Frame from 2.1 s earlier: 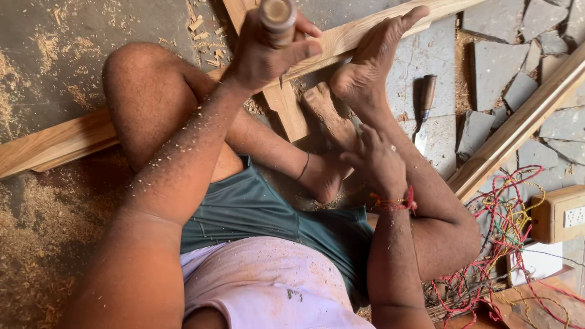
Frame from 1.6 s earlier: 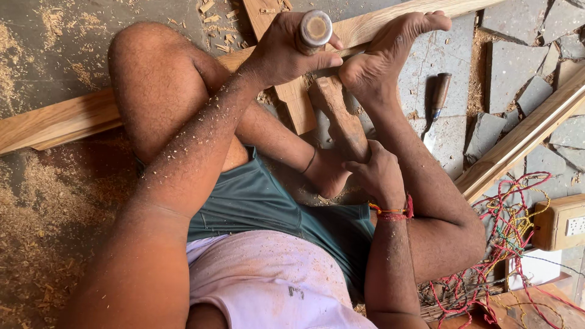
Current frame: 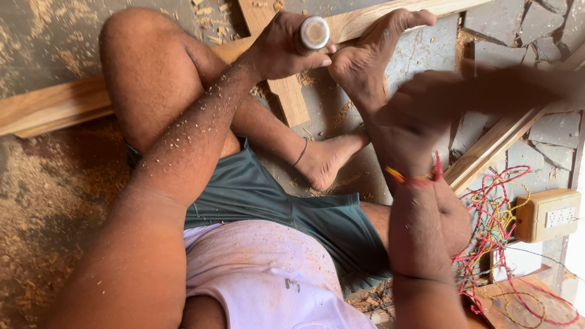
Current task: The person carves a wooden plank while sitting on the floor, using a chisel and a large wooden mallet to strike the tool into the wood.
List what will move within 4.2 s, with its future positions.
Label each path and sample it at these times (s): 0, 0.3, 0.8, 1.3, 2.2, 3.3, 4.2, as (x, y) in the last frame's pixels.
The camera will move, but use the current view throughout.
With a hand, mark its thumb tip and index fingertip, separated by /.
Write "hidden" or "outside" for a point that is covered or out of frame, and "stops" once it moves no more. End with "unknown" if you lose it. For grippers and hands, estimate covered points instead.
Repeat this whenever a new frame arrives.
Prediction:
wooden-handled chisel with metal end ring: (311, 38) (309, 37) (342, 27) (326, 21) (313, 31) (314, 31) (326, 27)
large wooden mallet: (494, 91) (462, 56) (526, 121) (466, 64) (562, 119) (528, 146) (490, 74)
left hand: (328, 65)/(328, 50) (332, 63)/(331, 49) (347, 50)/(350, 31) (346, 45)/(343, 28) (335, 62)/(332, 43) (335, 58)/(328, 45) (345, 55)/(342, 34)
right hand: (380, 109)/(402, 94) (411, 112)/(435, 103) (317, 35)/outside (400, 119)/(425, 103) (327, 51)/(416, 31) (321, 43)/(427, 10) (414, 112)/(448, 95)

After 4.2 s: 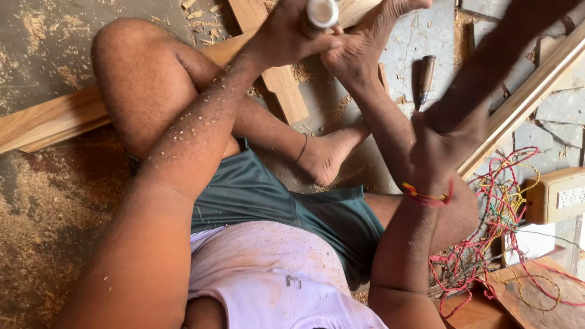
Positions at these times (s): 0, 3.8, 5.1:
large wooden mallet: (489, 57) (520, 144) (456, 66)
left hand: (340, 47)/(335, 26) (331, 41)/(326, 39) (317, 35)/(310, 22)
right hand: (413, 101)/(447, 81) (438, 86)/(442, 91) (413, 110)/(451, 81)

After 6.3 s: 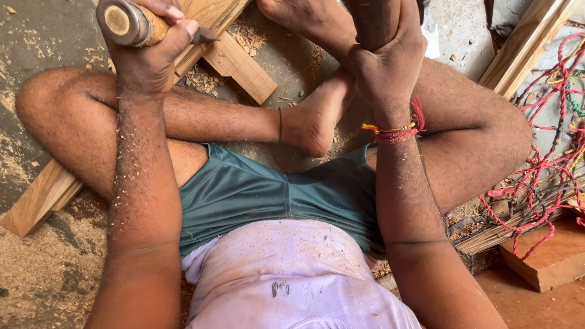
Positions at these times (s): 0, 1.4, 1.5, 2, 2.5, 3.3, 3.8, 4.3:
wooden-handled chisel with metal end ring: (157, 28) (190, 15) (181, 14) (196, 6) (131, 13) (158, 8) (169, 1) (153, 9)
large wooden mallet: (375, 18) (345, 8) outside outside outside (432, 1) outside (358, 18)
left hand: (195, 24)/(168, 17) (217, 25)/(209, 18) (216, 23)/(211, 15) (220, 25)/(207, 4) (170, 2)/(156, 3) (210, 26)/(189, 2) (215, 23)/(199, 5) (208, 11)/(194, 6)
right hand: (365, 37)/(383, 5) outside (328, 22)/outside (298, 25)/outside (348, 100)/(368, 76) (355, 78)/(379, 46) (289, 29)/outside (351, 68)/(373, 39)

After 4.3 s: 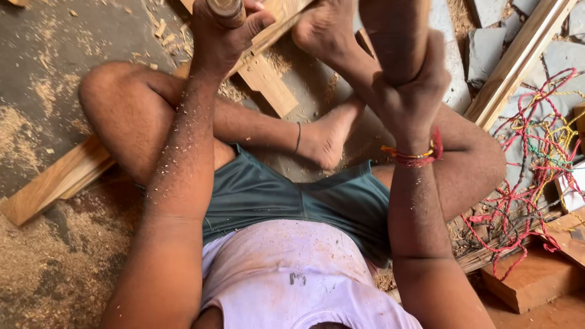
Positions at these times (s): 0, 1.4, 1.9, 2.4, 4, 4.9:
wooden-handled chisel with metal end ring: (230, 13) (233, 24) (238, 33) (192, 10) (236, 20) outside
large wooden mallet: (398, 32) (417, 41) (303, 31) (333, 84) (323, 71) (323, 71)
left hand: (273, 19)/(261, 15) (263, 12)/(243, 35) (266, 30)/(258, 22) outside outside (217, 20)/outside
right hand: (387, 72)/(409, 49) (384, 60)/(416, 25) (334, 56)/(364, 39) (370, 116)/(379, 100) (248, 5)/(247, 2) outside

